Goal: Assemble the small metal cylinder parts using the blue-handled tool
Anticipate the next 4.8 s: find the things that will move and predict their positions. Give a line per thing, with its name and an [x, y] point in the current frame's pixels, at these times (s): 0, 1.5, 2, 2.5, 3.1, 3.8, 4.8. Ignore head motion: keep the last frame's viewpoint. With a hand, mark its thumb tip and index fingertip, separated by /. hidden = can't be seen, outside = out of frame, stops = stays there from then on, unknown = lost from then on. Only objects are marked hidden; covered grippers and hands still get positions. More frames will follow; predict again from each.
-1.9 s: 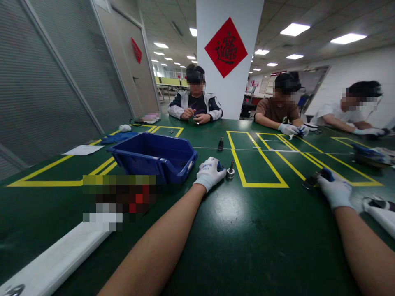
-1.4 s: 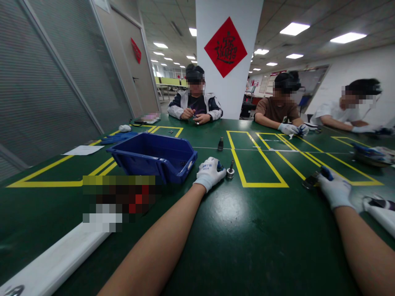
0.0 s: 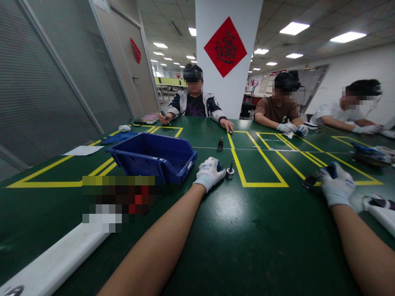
black and silver metal cylinder part: [230, 172] [230, 172] [230, 172] [230, 172] [233, 174] [230, 181] [227, 187]
left hand: [226, 169]/[219, 167] [226, 169]/[219, 167] [222, 161]/[217, 160] [229, 164]/[224, 158] [231, 164]/[226, 156] [230, 168]/[225, 162] [225, 175]/[223, 164]

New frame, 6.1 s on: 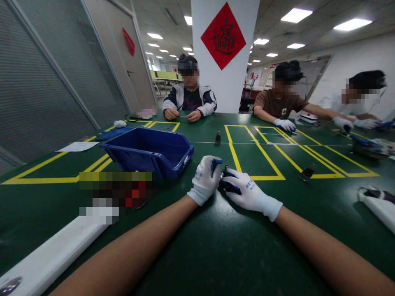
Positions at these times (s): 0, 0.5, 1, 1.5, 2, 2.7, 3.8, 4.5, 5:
black and silver metal cylinder part: [224, 178] [225, 176] [232, 172] [221, 180] [221, 181] hidden [227, 177] [230, 181] [230, 181]
left hand: [219, 166]/[220, 160] [216, 162]/[216, 156] [221, 176]/[212, 170] [218, 164]/[217, 152] [225, 169]/[222, 160] [225, 171]/[227, 159] [228, 173]/[225, 169] [228, 184]/[229, 175] [235, 192]/[233, 168]
right hand: [229, 195]/[222, 181] [229, 193]/[223, 179] [231, 185]/[228, 173] [228, 199]/[220, 185] [227, 198]/[220, 185] [227, 199]/[219, 185] [233, 180]/[232, 169] [231, 187]/[230, 166] [237, 178]/[234, 172]

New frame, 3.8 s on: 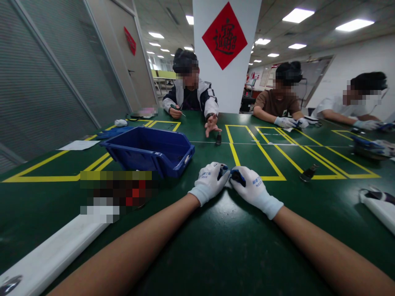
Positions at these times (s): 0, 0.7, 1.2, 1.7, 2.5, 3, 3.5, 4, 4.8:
black and silver metal cylinder part: [227, 177] [231, 181] [230, 181] [231, 183] [230, 175] [232, 172] [223, 157] [220, 146] [220, 138]
left hand: [229, 173]/[225, 169] [229, 184]/[229, 175] [235, 192]/[234, 168] [240, 195]/[237, 168] [233, 183]/[231, 164] [235, 185]/[230, 163] [227, 165]/[216, 152] [223, 152]/[214, 144] [222, 142]/[215, 135]
right hand: [234, 180]/[232, 169] [231, 187]/[231, 166] [237, 178]/[235, 172] [238, 180]/[232, 176] [236, 179]/[234, 172] [229, 176]/[231, 169] [223, 160]/[225, 158] [220, 148]/[222, 147] [221, 139]/[223, 138]

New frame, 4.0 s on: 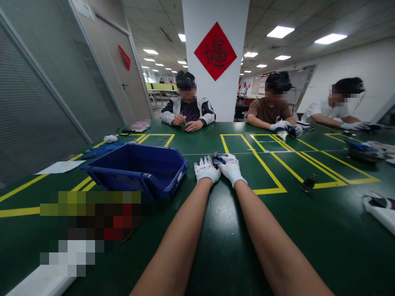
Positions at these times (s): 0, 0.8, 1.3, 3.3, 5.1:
black and silver metal cylinder part: [216, 159] [216, 149] [218, 150] [217, 145] [216, 148]
left hand: [220, 165]/[210, 156] [218, 154]/[210, 147] [220, 156]/[216, 150] [211, 146]/[210, 147] unknown
right hand: [216, 161]/[219, 159] [216, 151]/[219, 149] [216, 149]/[217, 148] [215, 144]/[217, 141] [290, 210]/[300, 186]

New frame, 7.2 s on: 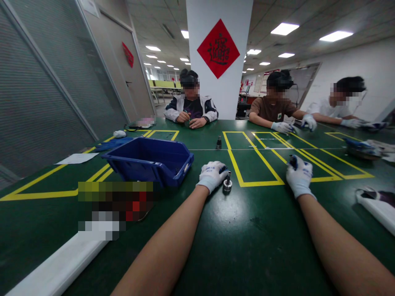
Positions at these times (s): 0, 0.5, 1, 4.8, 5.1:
right hand: [288, 163]/[293, 157] [307, 168]/[321, 166] [313, 166]/[321, 164] unknown

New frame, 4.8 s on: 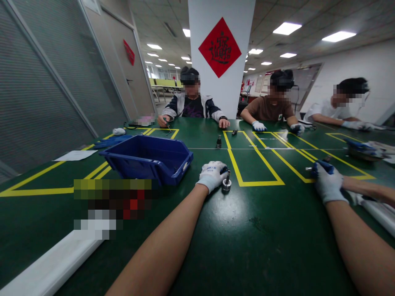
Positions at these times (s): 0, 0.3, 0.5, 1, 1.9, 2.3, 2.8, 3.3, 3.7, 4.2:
left hand: [230, 173]/[227, 169] [230, 173]/[227, 169] [229, 173]/[227, 169] [223, 157]/[225, 156] [228, 170]/[236, 168] [232, 172]/[237, 171] [229, 167]/[236, 167] [233, 170]/[236, 172] [228, 165]/[231, 168] [228, 165]/[231, 168]

